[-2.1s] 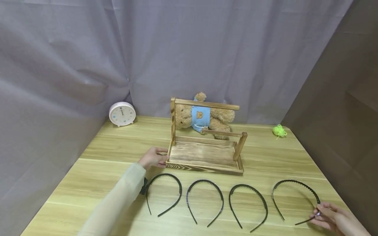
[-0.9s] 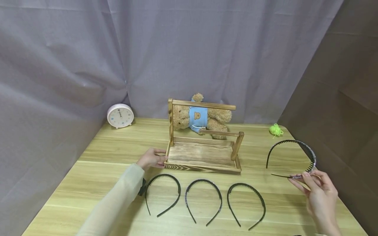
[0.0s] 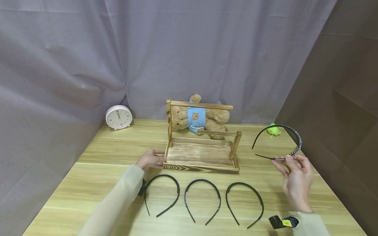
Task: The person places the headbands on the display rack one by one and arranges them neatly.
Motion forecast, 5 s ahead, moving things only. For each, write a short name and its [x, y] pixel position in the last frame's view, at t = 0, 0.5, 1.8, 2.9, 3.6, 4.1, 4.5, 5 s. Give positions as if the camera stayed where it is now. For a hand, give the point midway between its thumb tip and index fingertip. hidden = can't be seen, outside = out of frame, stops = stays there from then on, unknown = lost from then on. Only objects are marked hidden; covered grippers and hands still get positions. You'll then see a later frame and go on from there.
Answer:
black toothed headband with silvery beads: [289, 128] [283, 121] [266, 112] [246, 107] [236, 106] [230, 105] [226, 105] [221, 105]
right hand: [294, 156] [286, 148] [267, 135] [246, 128] [237, 127] [232, 126] [227, 125] [221, 125]

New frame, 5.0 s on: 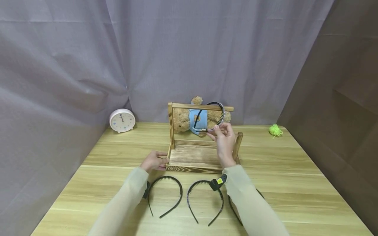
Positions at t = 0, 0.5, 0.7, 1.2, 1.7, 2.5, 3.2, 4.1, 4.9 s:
black toothed headband with silvery beads: [221, 106] [217, 106] [214, 105] [206, 104] [198, 104] [183, 105] stops
right hand: [222, 126] [217, 125] [215, 125] [207, 124] [200, 125] [189, 125] [187, 124] [190, 128] [197, 135]

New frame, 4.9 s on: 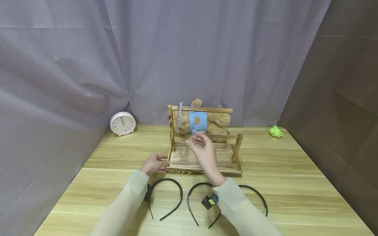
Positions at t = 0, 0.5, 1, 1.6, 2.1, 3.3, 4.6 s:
right hand: [196, 137] [201, 145] [207, 151] [217, 161] [229, 165] [263, 191] unknown

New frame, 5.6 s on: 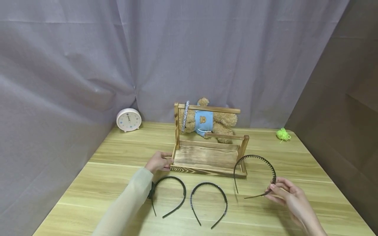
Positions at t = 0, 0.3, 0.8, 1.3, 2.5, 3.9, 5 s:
plain black toothed headband: [258, 157] [260, 152] [263, 142] [263, 133] [267, 117] [250, 110] [233, 108]
right hand: [275, 183] [275, 178] [273, 169] [270, 159] [267, 139] [249, 130] [233, 127]

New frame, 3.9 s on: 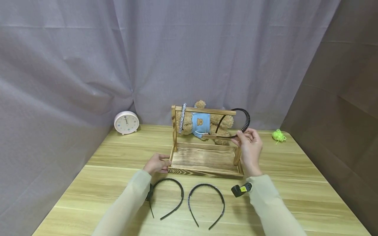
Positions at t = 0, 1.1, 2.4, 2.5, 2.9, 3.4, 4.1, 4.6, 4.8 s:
plain black toothed headband: [245, 111] [228, 109] [215, 108] [214, 108] [209, 107] [202, 108] [195, 109] stops
right hand: [245, 131] [229, 128] [216, 126] [215, 126] [211, 125] [205, 126] [199, 125] stops

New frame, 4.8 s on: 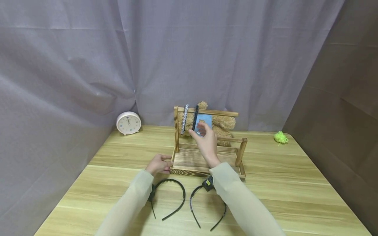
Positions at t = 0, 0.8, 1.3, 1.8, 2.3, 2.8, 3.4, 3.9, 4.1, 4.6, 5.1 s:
black toothed headband with purple beads: [200, 187] [200, 187] [200, 187] [200, 187] [200, 187] [200, 187] [208, 184] [208, 179] [208, 174] [211, 161] [212, 153]
right hand: [199, 126] [207, 135] [210, 147] [216, 163] [224, 179] [229, 194] [229, 197] [226, 194] [225, 190] [227, 181] [227, 174]

